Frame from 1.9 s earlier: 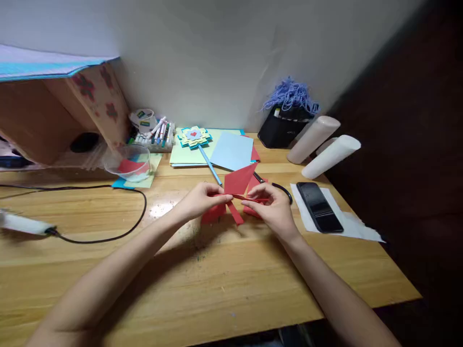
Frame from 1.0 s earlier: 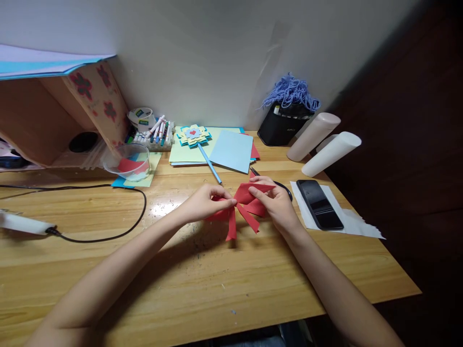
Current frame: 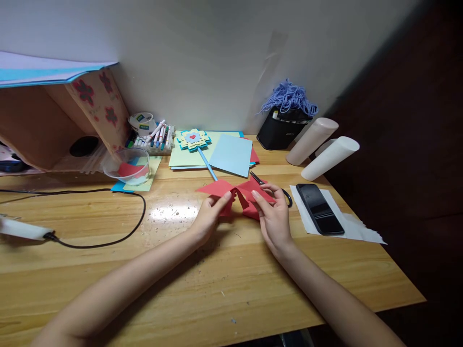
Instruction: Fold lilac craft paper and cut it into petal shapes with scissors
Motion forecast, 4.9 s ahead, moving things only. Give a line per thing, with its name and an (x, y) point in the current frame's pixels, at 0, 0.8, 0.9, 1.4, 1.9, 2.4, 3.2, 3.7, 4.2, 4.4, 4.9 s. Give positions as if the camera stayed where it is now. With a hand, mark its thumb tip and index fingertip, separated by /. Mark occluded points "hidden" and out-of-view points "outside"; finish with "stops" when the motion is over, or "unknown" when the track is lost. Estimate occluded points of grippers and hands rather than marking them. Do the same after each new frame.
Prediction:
red folded paper cutout: (236, 195) (224, 201) (223, 202) (223, 198) (228, 198) (227, 198) (229, 198) (226, 195) (148, 161) (115, 161) (119, 161)
left hand: (233, 194)/(235, 194) (224, 192)/(216, 198) (226, 196)/(218, 202) (231, 200)/(227, 201) (234, 203)/(231, 203) (234, 203)/(227, 197) (230, 193)/(229, 193) (229, 197)/(228, 188) (125, 161)/(135, 158) (98, 157)/(109, 151) (118, 168)/(123, 171)
right hand: (256, 193)/(263, 187) (246, 219)/(236, 219) (245, 222)/(237, 223) (242, 213)/(244, 219) (244, 205)/(248, 215) (244, 204)/(248, 213) (258, 192)/(249, 209) (234, 197)/(236, 198) (173, 159)/(169, 156) (128, 150)/(125, 145) unknown

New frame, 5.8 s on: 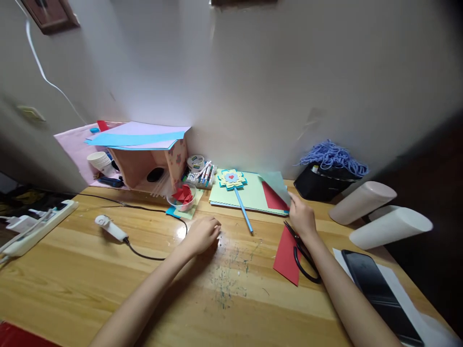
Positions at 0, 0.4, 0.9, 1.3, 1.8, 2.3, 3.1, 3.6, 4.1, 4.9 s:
light blue paper sheet: (276, 186) (267, 187) stops
paper flower on blue stem: (234, 183) (234, 183) (234, 183) (240, 176) (313, 216) stops
paper stack with light green top sheet: (242, 196) (242, 196) (242, 196) (242, 196) (242, 196) (242, 196) (240, 176) (239, 176) (237, 177) (235, 177)
left hand: (219, 227)/(221, 228) (230, 221)/(233, 219) (230, 223)/(231, 224) (228, 219)/(229, 221) (236, 209)/(239, 206) (239, 205)/(238, 197) (214, 185)/(208, 192) (227, 203)/(227, 197) (229, 203)/(230, 198) (227, 193)/(231, 190)
right hand: (290, 202)/(284, 193) (280, 206)/(271, 198) (249, 212)/(251, 216) (256, 209)/(256, 214) (345, 270)/(336, 270) (281, 215)/(276, 209) (252, 190)/(248, 191) (251, 194)/(245, 192) (249, 198)/(241, 196) (246, 197)/(243, 200)

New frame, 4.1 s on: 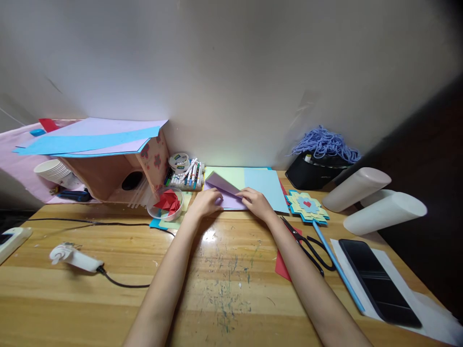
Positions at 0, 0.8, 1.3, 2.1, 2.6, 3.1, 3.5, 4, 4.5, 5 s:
lilac craft paper sheet: (229, 200) (227, 196) (230, 199) hidden hidden (235, 251) (203, 261) (198, 276) hidden hidden
paper stack with light green top sheet: (228, 177) (226, 178) (229, 176) (222, 180) (214, 184) stops
left hand: (222, 206)/(222, 201) (218, 196)/(222, 191) (220, 190)/(220, 191) (203, 185)/(200, 186) (203, 189)/(202, 193) unknown

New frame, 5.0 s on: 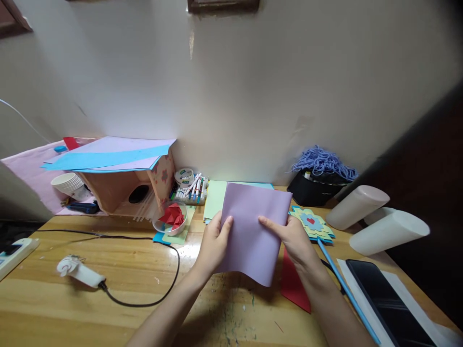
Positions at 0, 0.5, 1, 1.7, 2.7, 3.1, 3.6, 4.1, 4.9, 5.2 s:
lilac craft paper sheet: (252, 232) (251, 231) (242, 232) (239, 238) (242, 225) (243, 225) (239, 221) (241, 212) (235, 205) (233, 204)
left hand: (232, 218)/(237, 216) (231, 217)/(236, 213) (223, 212)/(226, 217) (223, 213)/(225, 217) (227, 216)/(229, 219) (230, 218)/(230, 220) (224, 214)/(224, 216) (222, 214)/(223, 218) (215, 208)/(216, 210) (213, 206)/(214, 208)
right hand: (259, 218)/(261, 216) (258, 218)/(260, 215) (264, 216)/(261, 215) (275, 207)/(271, 214) (259, 219)/(259, 222) (262, 219)/(261, 221) (255, 222)/(254, 229) (256, 218)/(257, 227) (247, 227)/(250, 235) (245, 236)/(243, 243)

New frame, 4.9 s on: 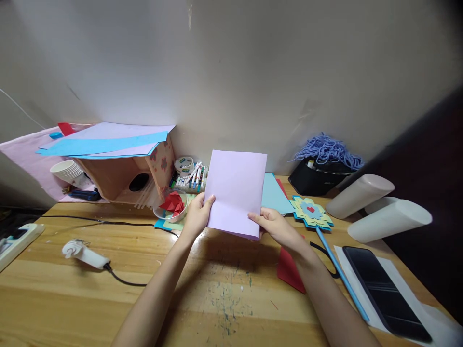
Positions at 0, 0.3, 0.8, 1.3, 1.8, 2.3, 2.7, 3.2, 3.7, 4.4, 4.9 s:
lilac craft paper sheet: (235, 193) (233, 192) (232, 190) (242, 194) (248, 184) (241, 183) (245, 187) (230, 184) (241, 185) (245, 188) (250, 185)
left hand: (214, 195)/(216, 198) (212, 194)/(213, 196) (212, 194)/(212, 197) (209, 191)/(209, 195) (242, 219)/(238, 220) (236, 217)/(231, 216) (238, 221)/(233, 221) (221, 217)/(214, 215) (218, 205)/(214, 206) (212, 203)/(209, 205) (208, 191)/(212, 194)
right hand: (247, 214)/(249, 222) (244, 223)/(242, 229) (242, 238)/(243, 241) (245, 218)/(250, 233) (251, 203)/(251, 230) (267, 198)/(262, 206) (238, 221)/(235, 224) (272, 203)/(272, 207) (262, 205)/(259, 204) (258, 210)/(258, 208) (261, 205)/(259, 203)

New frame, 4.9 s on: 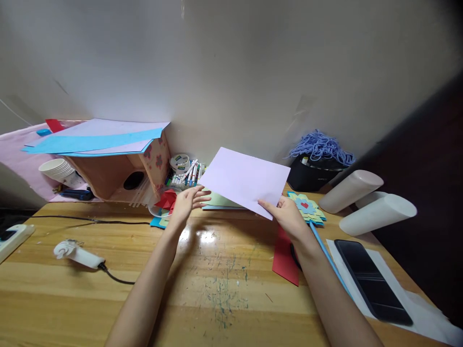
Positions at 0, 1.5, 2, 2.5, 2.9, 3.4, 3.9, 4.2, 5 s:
lilac craft paper sheet: (245, 181) (246, 247) (237, 260) (238, 274) (238, 270) (238, 276) (237, 276) (239, 263) (238, 251)
left hand: (203, 188)/(208, 192) (222, 217)/(229, 222) (203, 240)/(201, 250) (198, 243)/(201, 233) (230, 239)/(232, 228) (230, 239)/(232, 226) (229, 238)/(232, 226) (228, 246)/(233, 235) unknown
right hand: (256, 201)/(254, 199) (247, 239)/(266, 253) (272, 245)/(292, 263) (282, 261)/(288, 270) (272, 232)/(273, 222) (275, 247)/(275, 233) (280, 258)/(283, 242) (277, 239)/(279, 226) (273, 238)/(279, 230)

